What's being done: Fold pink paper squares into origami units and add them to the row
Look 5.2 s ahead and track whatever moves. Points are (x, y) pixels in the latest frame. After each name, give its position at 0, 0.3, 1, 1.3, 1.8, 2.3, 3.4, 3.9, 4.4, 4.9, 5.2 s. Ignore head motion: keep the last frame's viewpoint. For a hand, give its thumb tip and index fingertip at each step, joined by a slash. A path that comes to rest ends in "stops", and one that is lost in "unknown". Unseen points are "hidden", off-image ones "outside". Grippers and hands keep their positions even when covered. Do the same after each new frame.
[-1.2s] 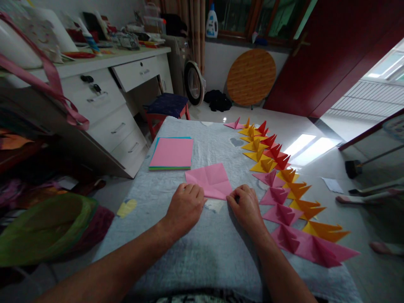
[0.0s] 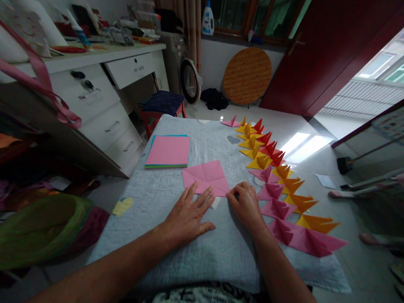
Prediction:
left hand: (214, 227)/(215, 197) (213, 227)/(215, 197) (211, 225)/(214, 195) (200, 222)/(201, 195) (191, 220)/(190, 195) (189, 220)/(187, 195) (189, 193)/(193, 170) (192, 195)/(196, 196) (188, 190)/(197, 189) (190, 193)/(198, 193) (202, 203)/(199, 205)
right hand: (230, 193)/(231, 198) (234, 193)/(233, 196) (218, 205)/(207, 200) (207, 205)/(203, 197) (204, 215)/(206, 196) (226, 216)/(230, 200) (231, 190)/(228, 192) (222, 195)/(217, 187) (227, 193)/(219, 197) (234, 196)/(226, 191) (227, 202)/(218, 194)

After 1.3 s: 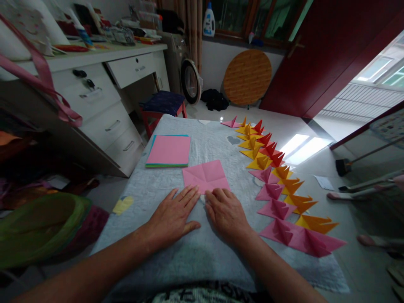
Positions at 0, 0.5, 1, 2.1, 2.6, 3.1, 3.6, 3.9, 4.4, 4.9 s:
left hand: (200, 222)/(201, 195) (191, 219)/(191, 195) (189, 219)/(188, 195) (190, 193)/(193, 170) (193, 194)/(197, 196) (189, 190)/(197, 189) (191, 193)/(198, 193) (202, 203)/(200, 204) (199, 198)/(199, 201) (204, 209)/(203, 210)
right hand: (207, 205)/(204, 197) (204, 215)/(206, 196) (226, 216)/(231, 200) (232, 190)/(228, 192) (222, 194)/(218, 187) (227, 193)/(220, 196) (234, 196)/(227, 191) (228, 202)/(219, 193) (221, 200)/(217, 200) (228, 193)/(220, 195)

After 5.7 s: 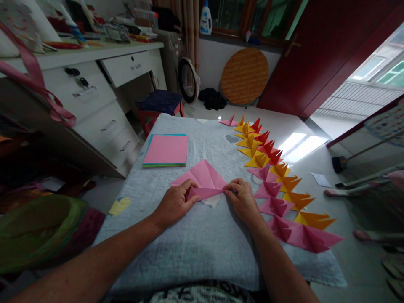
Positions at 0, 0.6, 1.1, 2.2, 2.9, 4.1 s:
left hand: (199, 197)/(198, 194) (193, 193)/(196, 188) (190, 189)/(193, 182) (208, 218)/(209, 197) (211, 220)/(210, 198) (212, 225)/(213, 196)
right hand: (226, 190)/(222, 190) (227, 188)/(225, 191) (228, 188)/(226, 191) (216, 188)/(216, 191) (216, 187)/(216, 190) (228, 185)/(228, 188)

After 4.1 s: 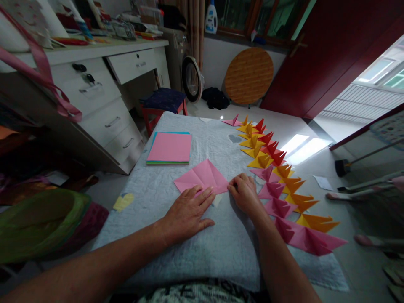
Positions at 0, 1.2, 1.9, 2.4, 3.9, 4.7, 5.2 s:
left hand: (214, 223)/(215, 195) (213, 221)/(214, 197) (213, 221)/(220, 199) (213, 222)/(220, 199) (211, 222)/(218, 199) (195, 232)/(199, 208) (189, 233)/(194, 213)
right hand: (230, 185)/(230, 187) (230, 199)/(223, 186) (228, 185)/(226, 190) (227, 186)/(227, 189) (237, 182)/(233, 177) (214, 198)/(209, 201) (204, 218)/(203, 198)

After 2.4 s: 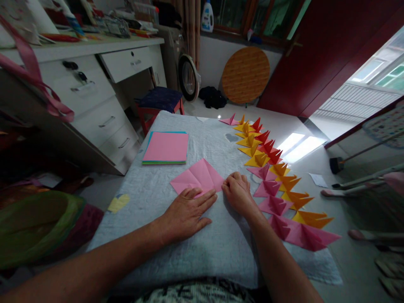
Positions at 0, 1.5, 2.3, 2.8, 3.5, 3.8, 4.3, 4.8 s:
creased pink paper square: (199, 178) (200, 178) (198, 181) (198, 180) (199, 181) (201, 181) (204, 181) (206, 169)
left hand: (211, 221)/(217, 198) (208, 221)/(216, 198) (193, 231)/(196, 208) (186, 233)/(191, 213) (183, 220)/(189, 214) (184, 184)/(190, 173) (190, 184)/(197, 182) (185, 192)/(197, 168)
right hand: (224, 185)/(224, 188) (234, 181)/(230, 176) (211, 197)/(206, 201) (201, 217)/(200, 198) (229, 194)/(230, 185) (229, 186)/(224, 179) (230, 186)/(224, 172) (221, 192)/(210, 191)

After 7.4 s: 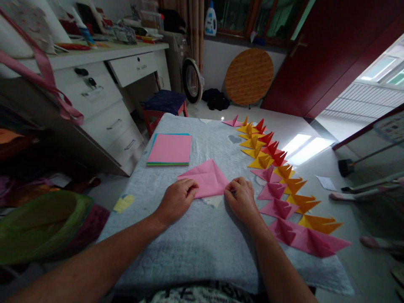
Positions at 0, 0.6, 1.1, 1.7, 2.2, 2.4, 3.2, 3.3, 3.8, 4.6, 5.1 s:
left hand: (196, 188)/(199, 190) (194, 187)/(195, 184) (193, 187)/(196, 182) (193, 186)/(196, 180) (194, 187)/(198, 183) (200, 191)/(205, 192) (213, 222)/(217, 196) (213, 222)/(216, 195) (212, 220)/(215, 196) (212, 219)/(216, 196) (214, 220)/(221, 198)
right hand: (228, 190)/(225, 193) (228, 190)/(227, 193) (228, 190)/(228, 194) (228, 189)/(227, 194) (228, 190)/(228, 194) (228, 190)/(227, 193) (230, 188)/(229, 193) (230, 188)/(229, 193) (232, 188)/(231, 191) (235, 193)/(229, 190) (233, 191)/(230, 191)

